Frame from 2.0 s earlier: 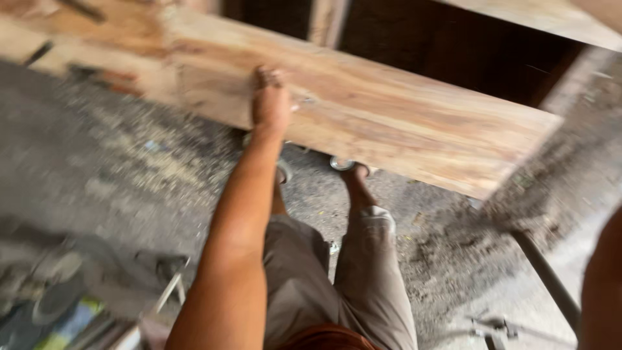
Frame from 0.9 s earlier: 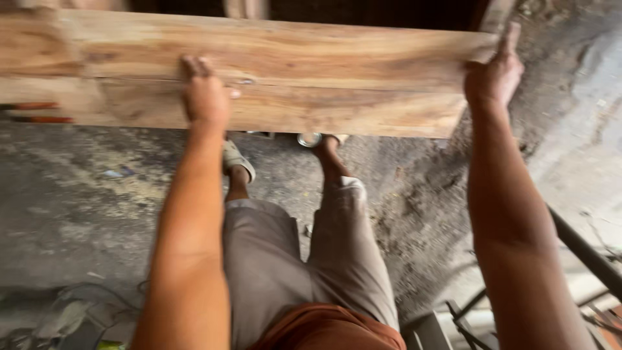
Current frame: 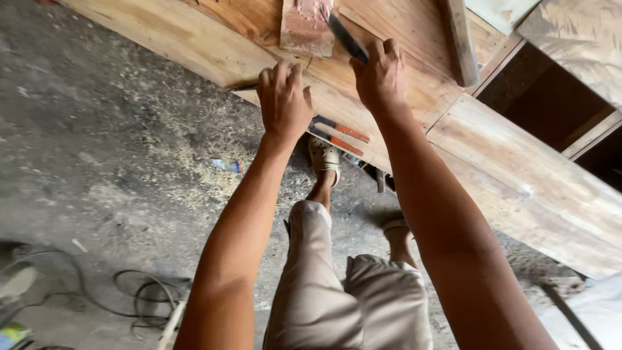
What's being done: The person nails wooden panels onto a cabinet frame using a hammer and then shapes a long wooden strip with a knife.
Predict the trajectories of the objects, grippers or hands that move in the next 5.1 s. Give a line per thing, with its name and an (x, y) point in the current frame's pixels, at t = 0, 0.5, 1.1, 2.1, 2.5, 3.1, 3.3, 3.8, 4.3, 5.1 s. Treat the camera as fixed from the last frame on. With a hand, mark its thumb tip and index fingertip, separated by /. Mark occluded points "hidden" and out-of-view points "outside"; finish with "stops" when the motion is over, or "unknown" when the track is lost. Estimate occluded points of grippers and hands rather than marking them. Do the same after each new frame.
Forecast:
long thin wooden plank: (542, 173) (542, 173) (542, 173) (515, 185) (494, 171) (495, 191) (495, 199) (491, 242) (545, 288) (515, 267)
knife with dark handle: (350, 43) (373, 40) (368, 37) (466, 262) (510, 311) (481, 294) (471, 300) (514, 291) (532, 283) (544, 269)
left hand: (309, 93)/(301, 70) (298, 71)/(289, 38) (312, 78)/(283, 19) (495, 168)/(517, 147) (501, 147)/(496, 138) unknown
right hand: (360, 65)/(368, 53) (388, 47)/(380, 47) (382, 53)/(370, 48) (466, 270)/(469, 260) (507, 320)/(505, 316) (475, 306)/(473, 302) (469, 308)/(469, 302) (508, 300)/(513, 291) (525, 293)/(530, 285) (530, 279)/(539, 274)

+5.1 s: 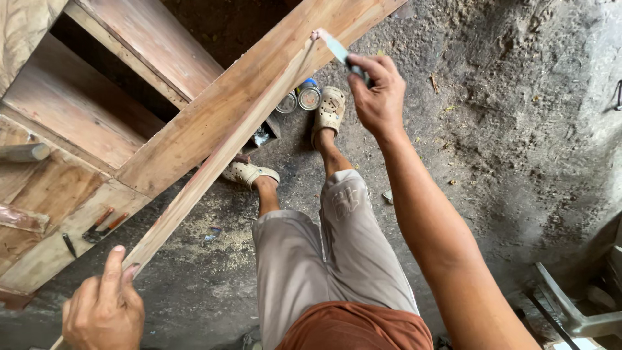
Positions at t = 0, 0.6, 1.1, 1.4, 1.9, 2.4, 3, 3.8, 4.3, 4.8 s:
long thin wooden plank: (199, 185) (199, 187) (197, 188) (194, 193) (194, 190) (191, 195) (190, 200) (181, 200) (178, 211) (175, 212)
knife with dark handle: (343, 55) (345, 63) (342, 62) (341, 73) (338, 69) (333, 85) (318, 109) (303, 89) (273, 146) (273, 130)
left hand: (130, 272)/(119, 255) (130, 273)/(119, 257) (129, 276)/(118, 257) (132, 273)/(121, 256) (133, 268)/(120, 254) (135, 268)/(124, 253) (141, 267)/(129, 251) (140, 262)/(128, 249) stops
right hand: (355, 79)/(352, 63) (357, 74)/(349, 60) (354, 69)/(343, 65) (349, 86)/(341, 75) (346, 83)/(337, 73) (342, 87)/(330, 81) (328, 108)/(318, 101) (312, 107)/(302, 100) (290, 143)/(281, 133) (285, 146)/(276, 136)

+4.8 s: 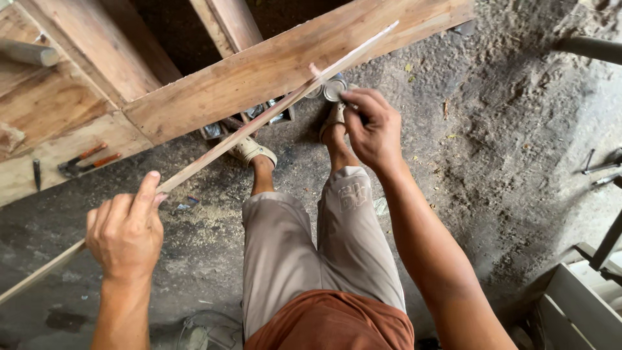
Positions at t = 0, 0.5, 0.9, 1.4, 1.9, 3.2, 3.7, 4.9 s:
long thin wooden plank: (216, 152) (214, 156) (215, 155) (212, 165) (204, 171) (207, 176) (202, 177) (238, 152)
knife with dark handle: (340, 96) (326, 112) (307, 138) (304, 121) (286, 148) (279, 164) (267, 163) (379, 112)
left hand: (161, 196)/(156, 178) (161, 196)/(156, 179) (164, 197)/(158, 180) (169, 201)/(162, 181) (170, 203)/(163, 184) (174, 203)/(168, 184) (173, 203)/(166, 185) (184, 199)/(176, 183)
right hand: (347, 115)/(341, 104) (346, 122)/(338, 110) (321, 140)/(320, 126) (314, 148)/(311, 131) (301, 165)/(299, 150) (287, 172)/(283, 162) (286, 174)/(278, 159) (378, 111)/(375, 98)

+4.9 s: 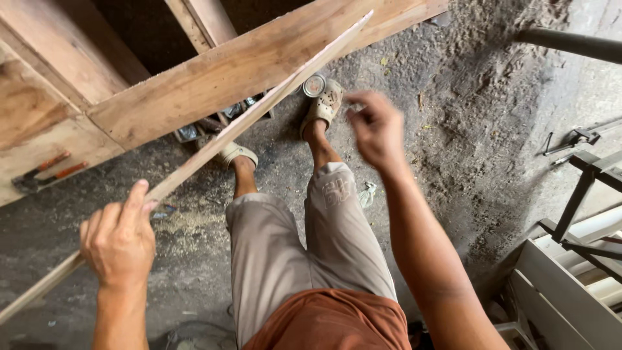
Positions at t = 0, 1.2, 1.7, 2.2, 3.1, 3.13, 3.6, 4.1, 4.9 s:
long thin wooden plank: (209, 151) (214, 144) (215, 144) (188, 152) (178, 186) (176, 185) (126, 273) (90, 324) outside
knife with dark handle: (352, 105) (394, 45) (402, 42) (379, 52) (199, 155) (197, 155) (197, 177) (181, 236) outside
left hand: (150, 203)/(141, 186) (154, 201)/(147, 186) (151, 203)/(149, 188) (153, 192)/(146, 180) outside outside outside outside outside
right hand: (350, 105)/(347, 92) (400, 60)/(393, 50) (416, 49)/(406, 47) (374, 81)/(375, 66) (192, 177)/(190, 173) (193, 177)/(190, 174) (204, 199)/(195, 191) (190, 256)/(178, 237) outside

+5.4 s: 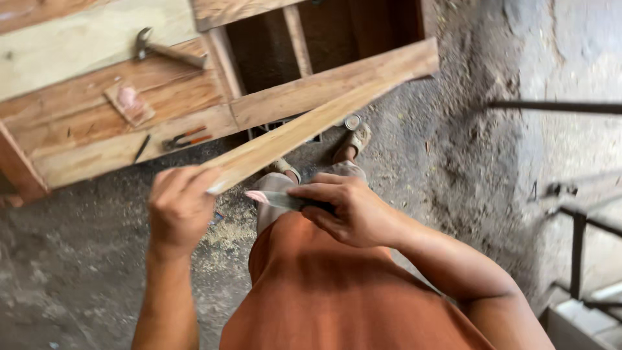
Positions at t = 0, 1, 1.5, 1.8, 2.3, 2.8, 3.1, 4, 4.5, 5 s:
long thin wooden plank: (311, 124) (306, 106) (304, 108) (303, 109) (307, 109) (304, 106) (303, 107) (313, 106) (307, 105) (304, 108)
knife with dark handle: (288, 201) (362, 87) (374, 83) (362, 92) (364, 88) (376, 78) (360, 92) (360, 100) (373, 89) (351, 97)
left hand: (210, 180)/(218, 168) (187, 183)/(180, 180) (184, 180)/(176, 178) (184, 179)/(177, 178) (188, 181)/(183, 180) (184, 182)/(177, 180) (186, 178)/(178, 176) (189, 177)/(183, 176) (185, 177)/(180, 175) (185, 172)/(179, 170)
right hand: (316, 207)/(301, 188) (362, 104)/(365, 90) (379, 98)/(378, 87) (366, 105)/(368, 90) (367, 110)/(369, 92) (381, 97)/(377, 84) (368, 108)/(366, 96) (360, 119)/(362, 103) (378, 106)/(371, 91) (362, 116)/(357, 100)

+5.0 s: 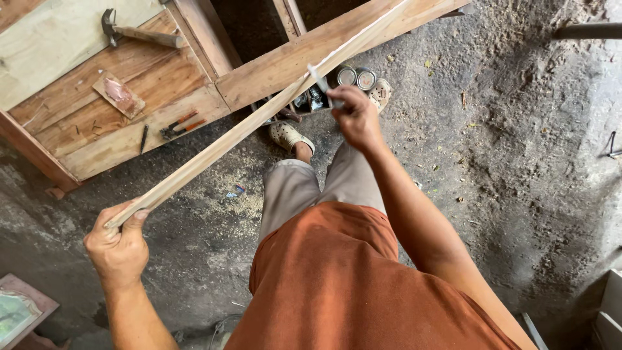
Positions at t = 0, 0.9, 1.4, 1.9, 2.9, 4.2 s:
knife with dark handle: (325, 87) (335, 84) (345, 75) (334, 76) (359, 66) (352, 79)
right hand: (341, 108)/(332, 90) (347, 107)/(340, 90) (357, 91)/(347, 75) (345, 102)/(339, 82) (371, 78)/(362, 67) (360, 97)/(353, 87)

